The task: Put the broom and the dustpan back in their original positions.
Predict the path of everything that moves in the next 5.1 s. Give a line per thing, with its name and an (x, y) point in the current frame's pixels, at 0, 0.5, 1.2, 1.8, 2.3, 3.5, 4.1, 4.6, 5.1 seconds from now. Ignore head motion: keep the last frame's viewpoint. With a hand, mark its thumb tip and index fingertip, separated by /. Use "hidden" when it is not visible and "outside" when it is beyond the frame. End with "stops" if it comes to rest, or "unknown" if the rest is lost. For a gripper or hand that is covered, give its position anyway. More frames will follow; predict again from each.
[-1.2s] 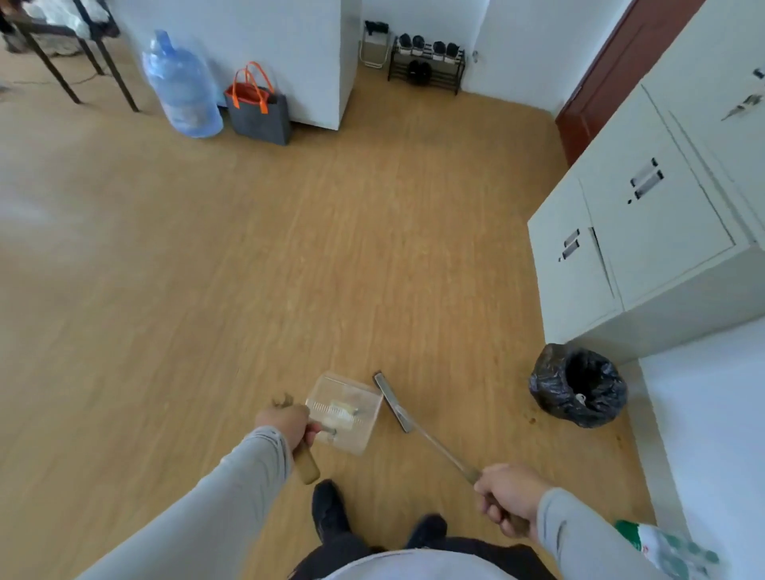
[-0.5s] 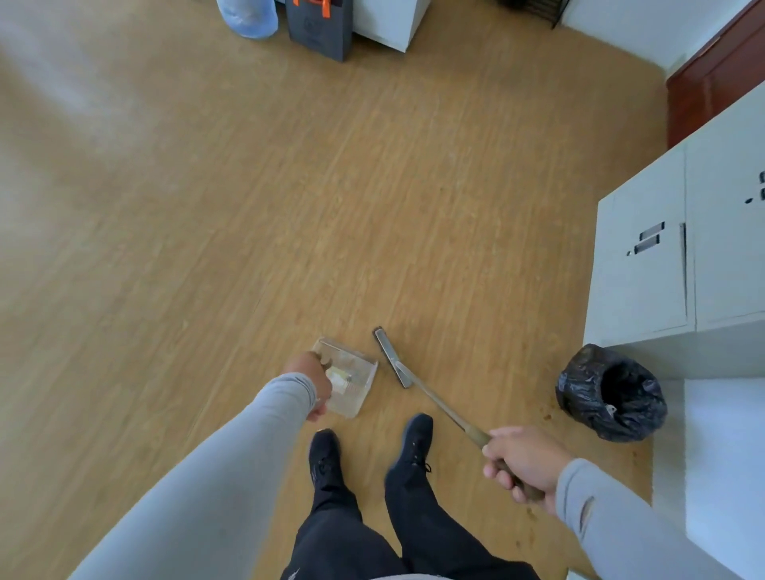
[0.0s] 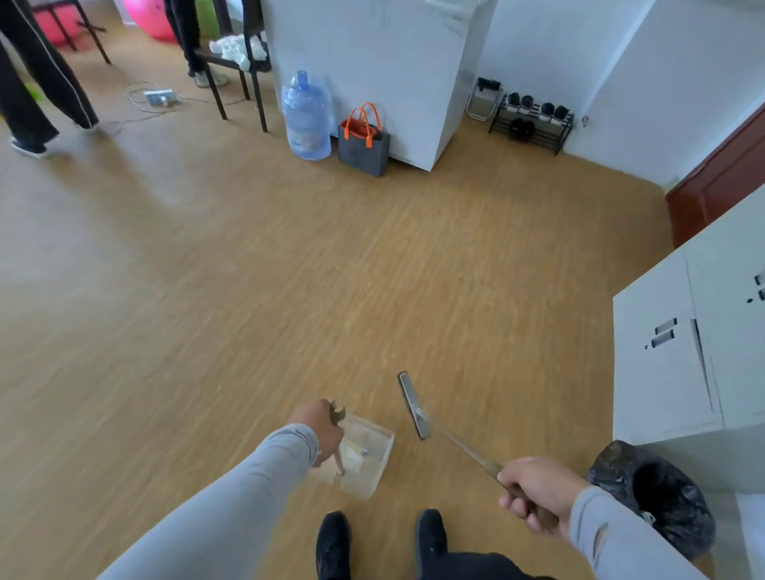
clear dustpan with long handle: (355, 456) (360, 485) (282, 505) (123, 565) (121, 510) (492, 552) outside outside outside
broom with metal handle: (460, 445) (454, 412) (344, 402) (235, 440) (254, 396) outside outside outside outside
left hand: (329, 433)/(325, 434) (299, 447)/(287, 469) (174, 549)/(165, 565) outside (39, 538)/(40, 538) (484, 487)/(488, 476) outside outside outside
right hand: (506, 487)/(502, 493) (494, 432)/(496, 439) (438, 440)/(428, 436) (323, 459)/(334, 459) (334, 423)/(353, 419) outside outside outside outside

